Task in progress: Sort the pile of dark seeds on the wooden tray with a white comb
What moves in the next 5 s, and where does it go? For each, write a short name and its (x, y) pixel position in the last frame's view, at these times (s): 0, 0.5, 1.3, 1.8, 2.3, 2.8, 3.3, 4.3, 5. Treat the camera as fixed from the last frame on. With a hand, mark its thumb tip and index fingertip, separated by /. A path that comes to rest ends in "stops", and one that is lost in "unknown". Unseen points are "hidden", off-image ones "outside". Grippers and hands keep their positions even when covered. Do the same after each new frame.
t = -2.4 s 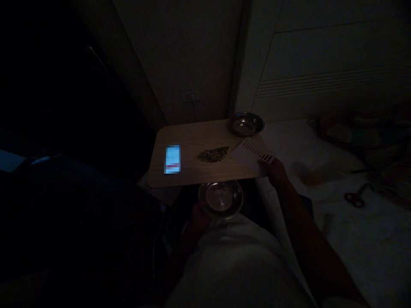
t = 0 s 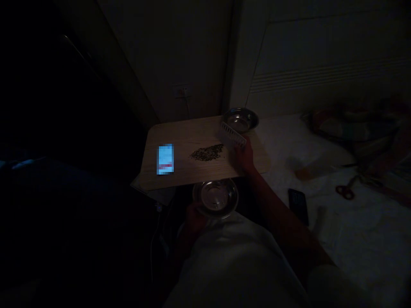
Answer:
white comb: (232, 138) (223, 145) (221, 153) (216, 158) (223, 153) (219, 140) (215, 157) (207, 163) (206, 165)
pile of dark seeds: (207, 153) (207, 153) (206, 156) (205, 159) (206, 160) (206, 160) (204, 164) (203, 156) (203, 156)
right hand: (235, 146)/(237, 138) (228, 151)/(224, 144) (227, 157)/(222, 151) (224, 164)/(218, 158) (229, 158)/(225, 151) (225, 144)/(221, 138) (222, 162)/(218, 157) (215, 169)/(211, 164) (215, 169)/(210, 164)

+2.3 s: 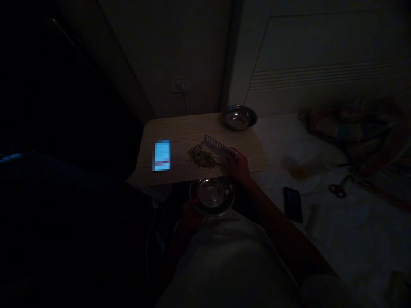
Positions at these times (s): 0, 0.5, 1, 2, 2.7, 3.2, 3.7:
white comb: (220, 151) (217, 137) (212, 155) (204, 161) (203, 162) (201, 166) (203, 175)
round steel bowl: (212, 194) (212, 195) (213, 195) (211, 195) (210, 195) (199, 197) (197, 197)
left hand: (198, 198)/(202, 193) (198, 199)/(200, 193) (199, 198)/(202, 192) (196, 198)/(199, 190) (194, 199)/(197, 192) (183, 201)/(186, 196) (180, 199)/(186, 194)
right hand: (226, 155)/(223, 149) (222, 141)/(219, 135) (219, 159)/(215, 155) (212, 166)/(208, 161) (212, 167)/(207, 162) (210, 169)/(205, 165) (210, 177)/(206, 174)

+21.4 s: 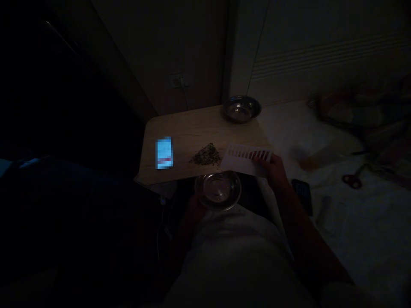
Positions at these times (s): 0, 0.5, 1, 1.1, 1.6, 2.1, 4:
white comb: (245, 160) (244, 161) (247, 160) (247, 160) (245, 160) (244, 160) (232, 158)
right hand: (253, 159)/(254, 156) (252, 160)/(251, 157) (255, 159)/(255, 155) (255, 158)/(255, 155) (253, 158)/(253, 155) (252, 158)/(252, 156) (238, 158)/(239, 157)

